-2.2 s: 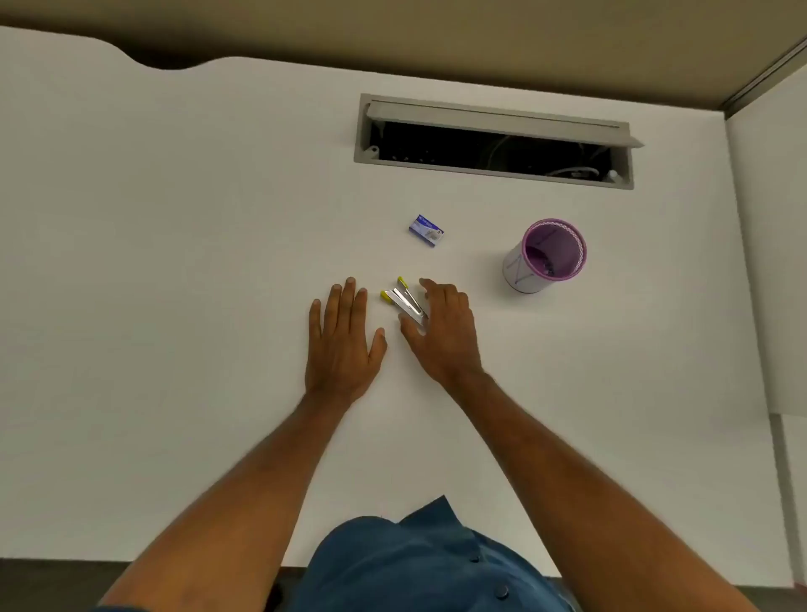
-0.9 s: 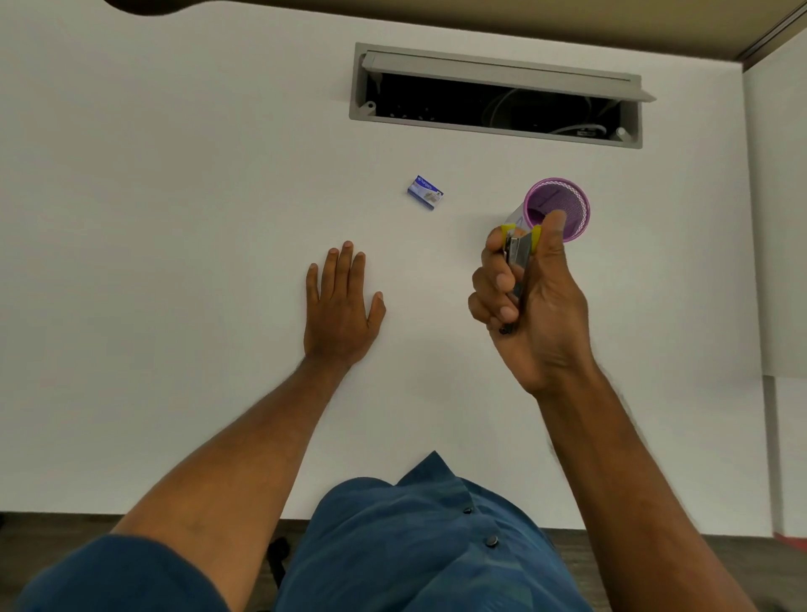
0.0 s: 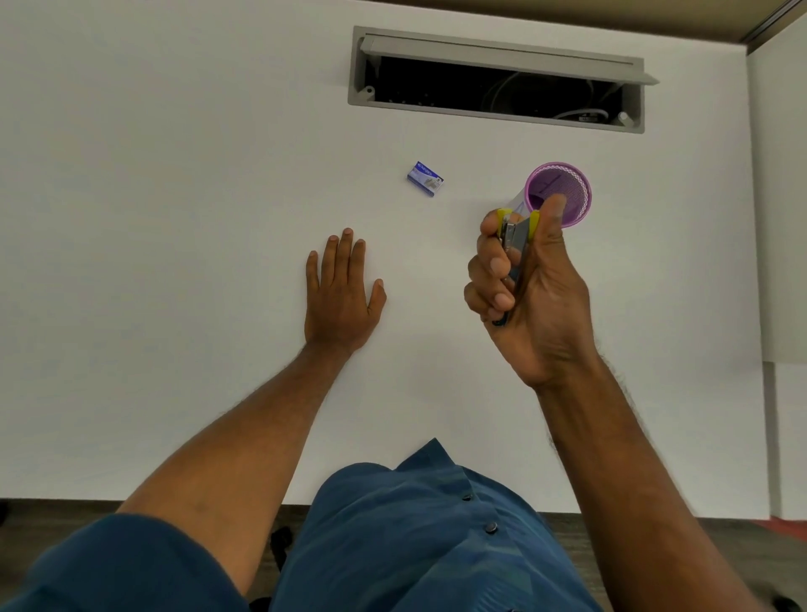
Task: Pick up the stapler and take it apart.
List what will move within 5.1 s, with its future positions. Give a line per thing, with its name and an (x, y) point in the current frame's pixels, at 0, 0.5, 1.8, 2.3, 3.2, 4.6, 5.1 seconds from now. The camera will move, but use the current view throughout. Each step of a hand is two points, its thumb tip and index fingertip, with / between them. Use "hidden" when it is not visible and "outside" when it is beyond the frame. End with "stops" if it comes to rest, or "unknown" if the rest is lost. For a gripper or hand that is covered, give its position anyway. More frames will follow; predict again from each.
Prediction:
small metal stapler with yellow tips: (514, 257) (488, 286) (442, 313) (437, 315) (429, 318) (426, 300) (428, 312)
left hand: (373, 280)/(352, 243) (380, 273)/(360, 245) (434, 275)/(454, 277) (433, 268)/(471, 274) (431, 264)/(467, 276) (403, 209)/(423, 239) (417, 243)/(463, 264)
right hand: (545, 203)/(477, 229) (536, 229)/(463, 214) (466, 257)/(444, 277) (463, 255)/(444, 269) (438, 255)/(434, 270) (428, 343)/(442, 334) (415, 317)/(441, 272)

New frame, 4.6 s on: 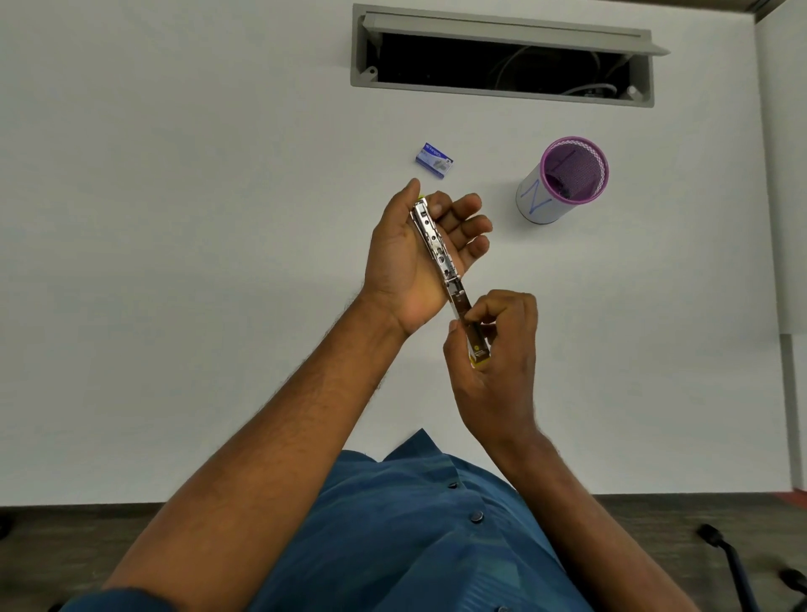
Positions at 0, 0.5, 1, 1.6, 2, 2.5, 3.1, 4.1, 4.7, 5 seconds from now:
small metal stapler with yellow tips: (451, 280) (451, 294) (447, 326) (439, 312) (439, 318) (435, 315) (433, 302) (440, 337) stops
left hand: (424, 185)/(447, 216) (436, 223)/(486, 243) (434, 245)/(476, 261) (422, 229)/(461, 250) (428, 235)/(474, 254) (425, 231)/(467, 256) (413, 238)/(451, 267) (433, 282)/(438, 288) (430, 283)/(435, 291) (433, 280)/(432, 283)
right hand: (454, 325)/(470, 315) (438, 299)/(464, 252) (432, 303)/(442, 267) (437, 322)/(447, 303) (444, 297)/(454, 264) (437, 295)/(442, 249) (435, 312)/(441, 273) (440, 325)/(427, 312) (446, 323)/(436, 311) (443, 321)/(438, 308)

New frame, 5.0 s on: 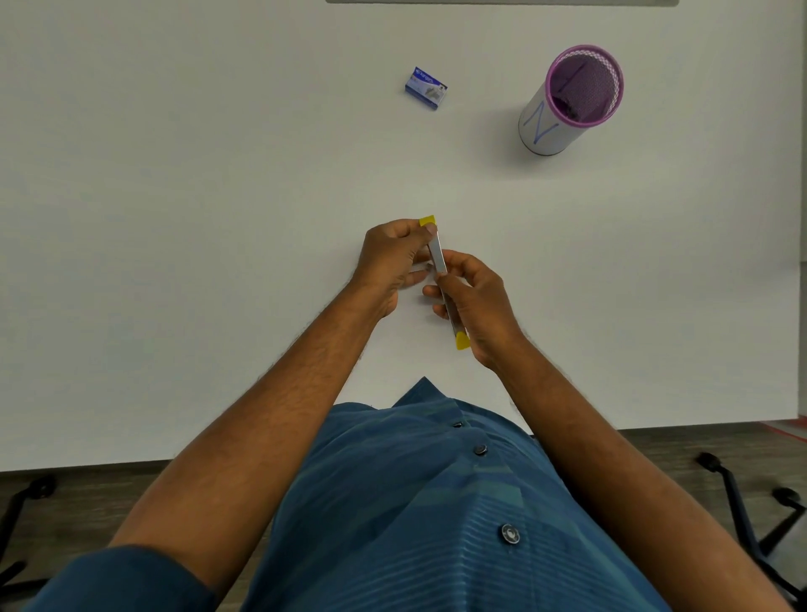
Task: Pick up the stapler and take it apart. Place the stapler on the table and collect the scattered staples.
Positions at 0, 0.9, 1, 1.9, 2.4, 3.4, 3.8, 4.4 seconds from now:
small metal stapler with yellow tips: (445, 281) (456, 276) (455, 275) (423, 290) (410, 287) (370, 234) stops
left hand: (430, 224)/(430, 228) (393, 218)/(405, 217) (401, 219)/(411, 222) (411, 234)/(418, 248) (395, 222)/(408, 237) (364, 226)/(351, 185) (381, 238)/(354, 190) (376, 241)/(354, 189)
right hand: (442, 267)/(437, 254) (455, 265)/(443, 259) (454, 268)/(444, 261) (420, 292)/(425, 284) (417, 285)/(413, 273) (376, 226)/(367, 221) (369, 221)/(362, 212) (374, 222)/(371, 204)

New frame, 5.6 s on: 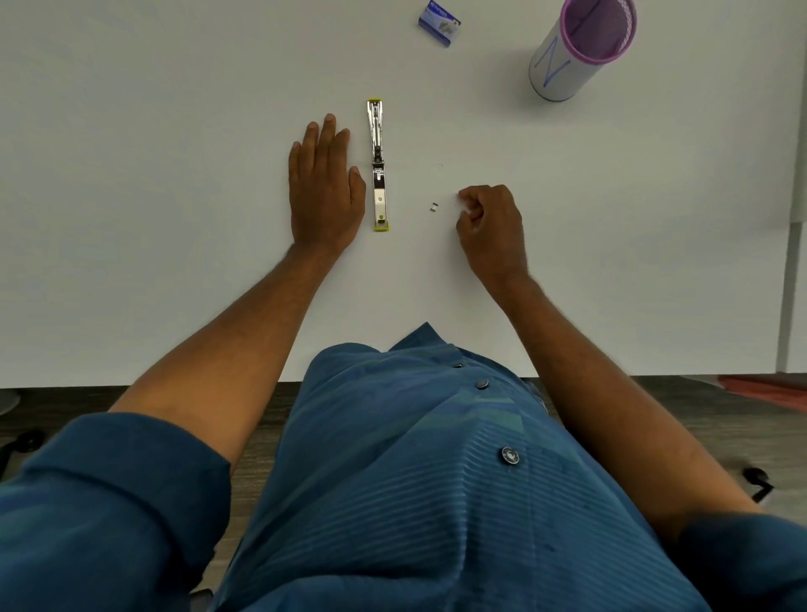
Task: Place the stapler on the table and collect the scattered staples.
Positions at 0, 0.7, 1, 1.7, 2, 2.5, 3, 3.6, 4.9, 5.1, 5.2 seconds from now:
bunch of loose staples: (434, 207) (434, 207) (434, 207) (434, 207) (434, 207) (435, 207) hidden hidden (507, 149) hidden hidden
left hand: (346, 170)/(338, 136) (348, 171)/(339, 136) (347, 172)/(338, 137) (348, 171)/(339, 136) (348, 171)/(338, 136) (348, 171)/(338, 137) (348, 172)/(338, 136) (348, 171)/(338, 136) (340, 129)/(335, 102) (422, 88)/(410, 50) (487, 74)/(470, 28)
right hand: (474, 218)/(466, 200) (464, 199)/(467, 209) (463, 200)/(464, 203) (455, 203)/(446, 197) (461, 197)/(450, 191) (439, 210)/(442, 204) (451, 194)/(454, 193) (450, 168)/(446, 166) (502, 120)/(500, 122) (561, 68)/(553, 67) (598, 40)/(586, 32)

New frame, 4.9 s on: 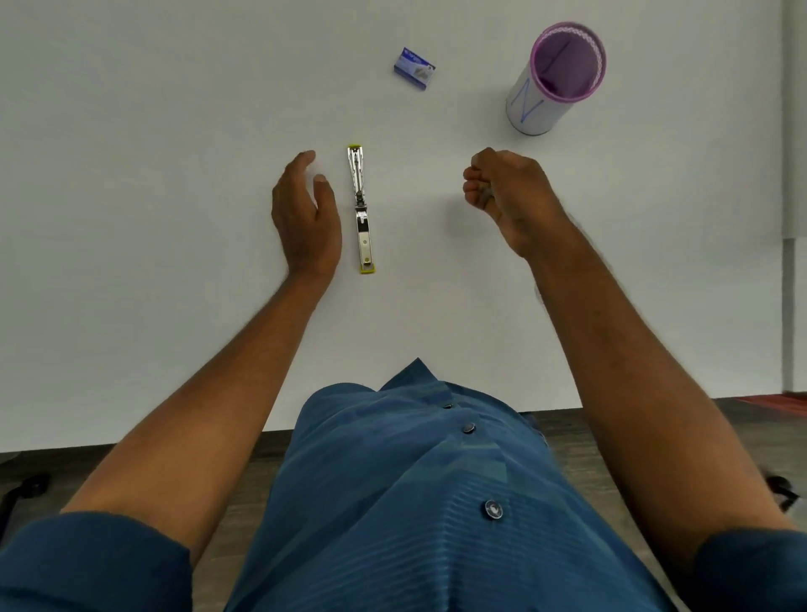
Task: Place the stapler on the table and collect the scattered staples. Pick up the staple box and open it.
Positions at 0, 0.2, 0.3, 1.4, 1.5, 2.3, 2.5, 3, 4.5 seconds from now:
small blue staple box: (415, 68) (415, 68) (415, 68) (415, 68) (415, 68) (415, 68) (415, 68) (415, 69) (438, 202)
left hand: (319, 180)/(314, 153) (396, 139)/(383, 103) (460, 123)/(440, 79) (564, 111)/(529, 37) (542, 117)/(510, 42) (344, 149)/(333, 123) (352, 126)/(341, 100) (357, 134)/(340, 97) (425, 187)/(448, 176)
right hand: (479, 164)/(477, 167) (533, 113)/(524, 113) (566, 85)/(554, 78) (578, 30)/(567, 24) (583, 28)/(573, 21) (426, 161)/(438, 129) (421, 115)/(447, 73) (420, 84)/(431, 59) (447, 222)/(449, 214)

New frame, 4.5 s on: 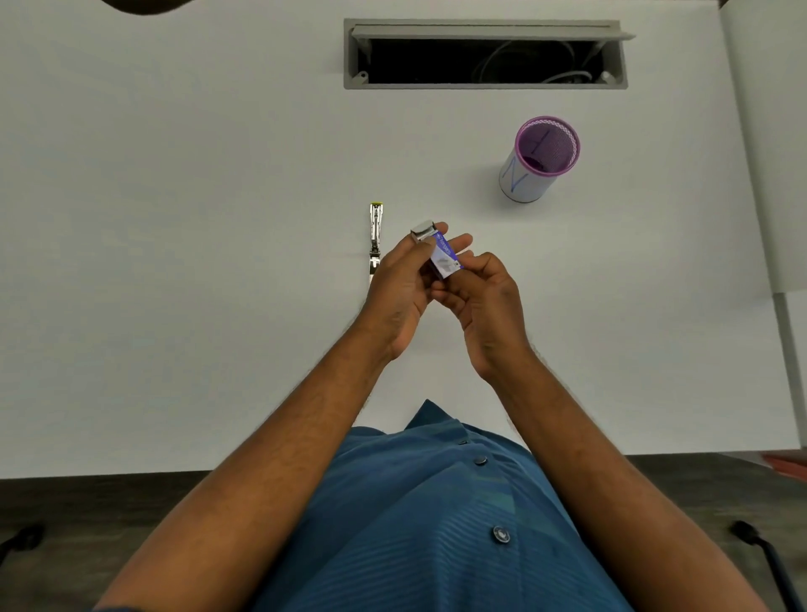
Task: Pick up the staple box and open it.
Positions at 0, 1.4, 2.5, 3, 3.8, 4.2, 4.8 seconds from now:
small blue staple box: (440, 252) (421, 278) (419, 284) (414, 281) (419, 281) stops
left hand: (428, 239)/(448, 231) (405, 244)/(431, 249) (408, 251)/(433, 262) (402, 251)/(425, 254) (412, 248)/(437, 252) stops
right hand: (447, 269)/(449, 262) (433, 261)/(425, 248) (426, 255)/(423, 258) (427, 259)/(425, 252) (428, 280)/(416, 258) (420, 288)/(415, 267) (428, 282)/(421, 268)

